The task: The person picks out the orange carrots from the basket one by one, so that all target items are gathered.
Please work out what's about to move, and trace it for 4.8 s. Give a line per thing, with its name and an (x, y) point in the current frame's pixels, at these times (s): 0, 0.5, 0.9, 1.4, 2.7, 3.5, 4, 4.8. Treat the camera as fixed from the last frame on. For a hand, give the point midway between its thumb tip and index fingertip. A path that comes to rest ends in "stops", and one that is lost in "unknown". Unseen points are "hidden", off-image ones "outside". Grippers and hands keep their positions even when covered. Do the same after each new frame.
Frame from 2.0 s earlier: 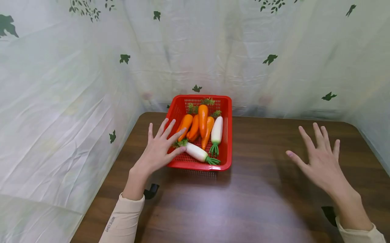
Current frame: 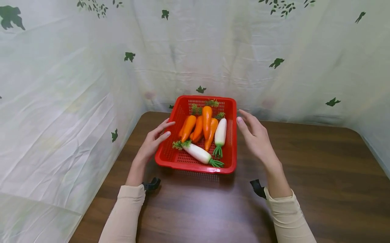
orange carrot with green leaves: (207, 120) (207, 120) (207, 120) (207, 120) (206, 120) (202, 110) (215, 118) (235, 124)
right hand: (232, 115) (228, 112) (221, 105) (211, 104) (200, 122) (197, 117) (211, 122) (229, 127)

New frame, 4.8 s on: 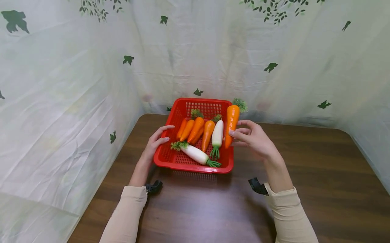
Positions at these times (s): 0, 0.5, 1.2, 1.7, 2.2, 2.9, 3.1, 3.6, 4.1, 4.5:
orange carrot with green leaves: (231, 124) (244, 124) (258, 141) (259, 145) stops
right hand: (226, 128) (239, 129) (253, 144) (253, 151) (254, 152) (251, 141) (243, 137) (231, 132) (217, 115) (198, 115)

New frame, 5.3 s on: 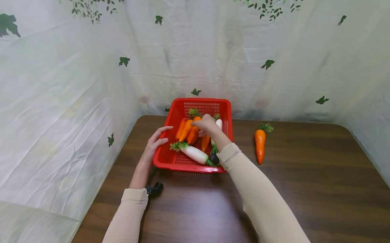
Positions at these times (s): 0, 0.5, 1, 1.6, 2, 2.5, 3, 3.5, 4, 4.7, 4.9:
orange carrot with green leaves: (194, 130) (194, 130) (188, 125) (200, 125) (207, 131) (216, 133) (237, 131) (255, 131) (276, 134) (278, 144) (278, 145)
right hand: (190, 123) (190, 126) (183, 124) (196, 120) (203, 124) (211, 126) (230, 125) (249, 124) (268, 128) (271, 140) (272, 141)

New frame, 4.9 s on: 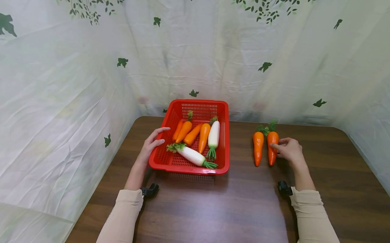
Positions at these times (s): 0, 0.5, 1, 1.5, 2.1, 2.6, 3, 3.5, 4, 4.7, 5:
orange carrot with green leaves: (272, 146) (273, 147) (267, 154) stops
orange carrot with green leaves: (185, 131) (185, 131) (185, 131) (185, 131) (185, 131) (185, 131) (185, 131) (185, 131) (179, 132) (178, 129) (177, 125)
right hand: (269, 143) (271, 143) (271, 133) (248, 126) (230, 115) (200, 115) (187, 119) (182, 120) (178, 124) (176, 124) (173, 121)

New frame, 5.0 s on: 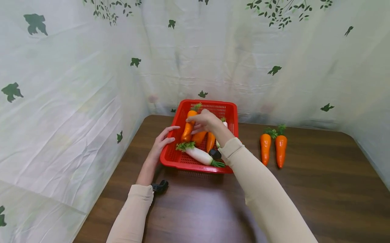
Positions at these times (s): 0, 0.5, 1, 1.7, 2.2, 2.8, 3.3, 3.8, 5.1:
orange carrot with green leaves: (190, 124) (196, 123) (207, 133) (217, 136) (237, 135) (267, 135) (283, 135) (295, 141) (296, 148)
right hand: (185, 120) (190, 120) (201, 127) (211, 128) (230, 129) (260, 129) (277, 131) (288, 137) (292, 137)

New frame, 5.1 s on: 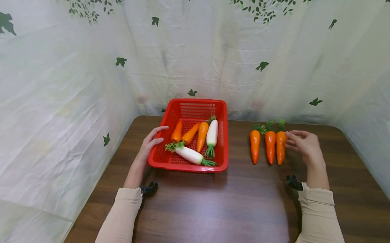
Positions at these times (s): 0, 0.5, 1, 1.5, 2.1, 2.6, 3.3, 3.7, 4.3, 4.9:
right hand: (280, 133) (271, 128) (245, 125) (236, 125) (226, 121) (209, 111) (192, 114) (190, 119) (181, 126) (179, 129)

